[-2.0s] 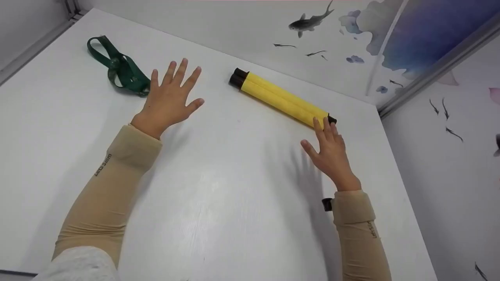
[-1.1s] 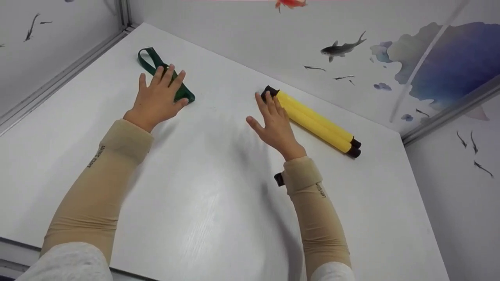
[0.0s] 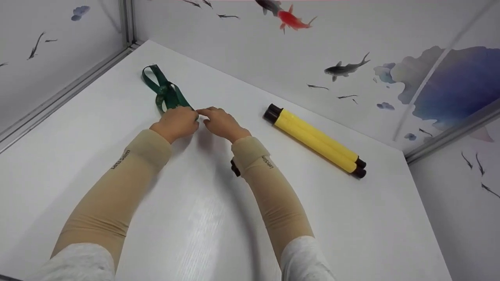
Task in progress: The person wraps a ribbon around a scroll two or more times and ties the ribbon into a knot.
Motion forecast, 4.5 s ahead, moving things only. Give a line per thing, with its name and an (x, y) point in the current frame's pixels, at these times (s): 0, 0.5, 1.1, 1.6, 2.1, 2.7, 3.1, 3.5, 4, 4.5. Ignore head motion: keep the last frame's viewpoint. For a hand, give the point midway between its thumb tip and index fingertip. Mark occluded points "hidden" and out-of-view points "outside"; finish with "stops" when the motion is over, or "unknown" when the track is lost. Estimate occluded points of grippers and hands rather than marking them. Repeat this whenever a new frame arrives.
green ribbon: (168, 94) (168, 95) (167, 93) (170, 94) (199, 119) (205, 123) (220, 127) (242, 135) (256, 142) (259, 157)
left hand: (201, 122) (196, 127) (198, 123) (201, 122) (200, 125) (196, 127) (185, 124) (176, 123) (166, 119) (140, 116)
right hand: (206, 117) (200, 119) (202, 121) (204, 118) (220, 124) (259, 137) (287, 147) (320, 161) (360, 178) (397, 208)

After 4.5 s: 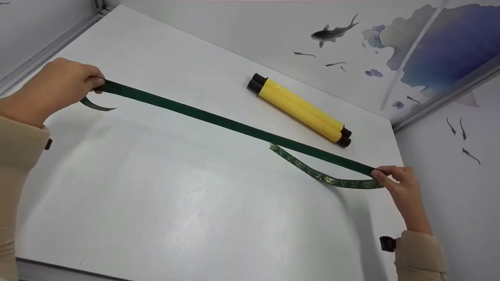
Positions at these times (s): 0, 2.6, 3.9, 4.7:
green ribbon: (238, 126) (220, 155) (269, 164) (269, 164)
right hand: (376, 173) (396, 204) (360, 136) (340, 117)

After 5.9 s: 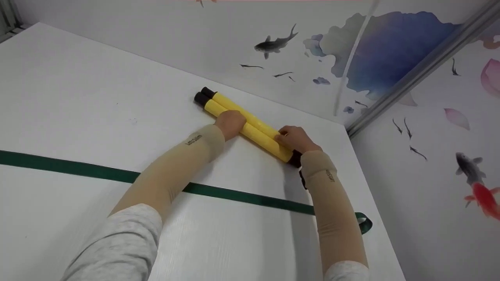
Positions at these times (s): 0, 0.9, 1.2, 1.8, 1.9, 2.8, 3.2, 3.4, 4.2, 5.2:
yellow scroll with dark ends: (252, 128) (248, 133) (243, 134) (234, 126) (233, 127) (220, 161) (210, 187) (208, 198) (200, 207) (200, 206)
left hand: (241, 125) (244, 121) (242, 130) (230, 124) (228, 125) (216, 152) (208, 175) (207, 184) (200, 194) (160, 177)
right hand: (281, 137) (265, 137) (258, 137) (246, 134) (245, 134) (232, 170) (225, 196) (220, 205) (212, 214) (258, 195)

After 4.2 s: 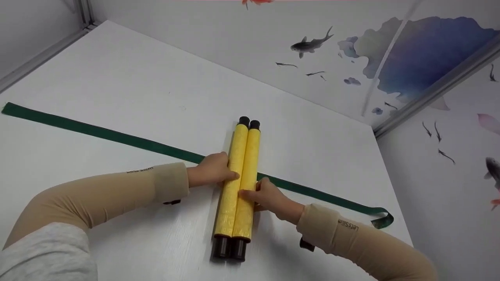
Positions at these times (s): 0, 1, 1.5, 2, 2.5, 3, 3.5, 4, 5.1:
green ribbon: (191, 157) (191, 157) (212, 159) (213, 162) (216, 162) (216, 161) (250, 168) (255, 152) (242, 138)
left hand: (239, 173) (206, 156) (209, 156) (194, 147) (178, 129) (205, 106) (252, 107) (293, 144) (278, 128)
right hand: (249, 191) (288, 180) (292, 187) (306, 180) (328, 173) (334, 154) (335, 122) (293, 99) (281, 112)

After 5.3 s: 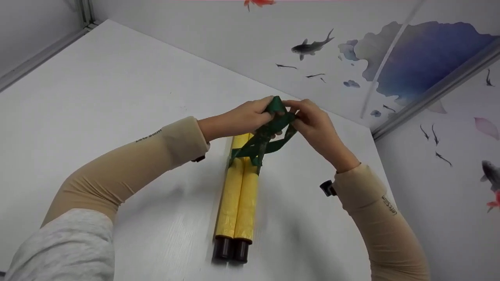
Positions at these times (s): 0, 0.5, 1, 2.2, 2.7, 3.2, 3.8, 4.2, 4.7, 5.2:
green ribbon: (262, 139) (265, 137) (261, 127) (252, 139) (256, 137) (260, 137) (273, 133) (273, 136) (274, 131) (270, 132)
left hand: (282, 117) (273, 119) (269, 114) (270, 115) (274, 121) (277, 126) (280, 126) (280, 129) (272, 135) (254, 139)
right hand: (290, 113) (300, 109) (315, 100) (266, 153) (278, 131) (271, 131) (300, 119) (298, 133) (299, 128) (323, 128)

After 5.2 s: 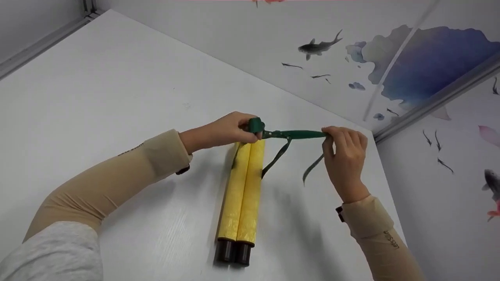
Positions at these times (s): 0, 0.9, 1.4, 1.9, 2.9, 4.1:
green ribbon: (277, 134) (250, 162) stops
left hand: (261, 141) (218, 144) (182, 107) (151, 113) (211, 159) (252, 152)
right hand: (331, 132) (366, 144) (359, 162) (348, 178) (312, 181) (281, 170)

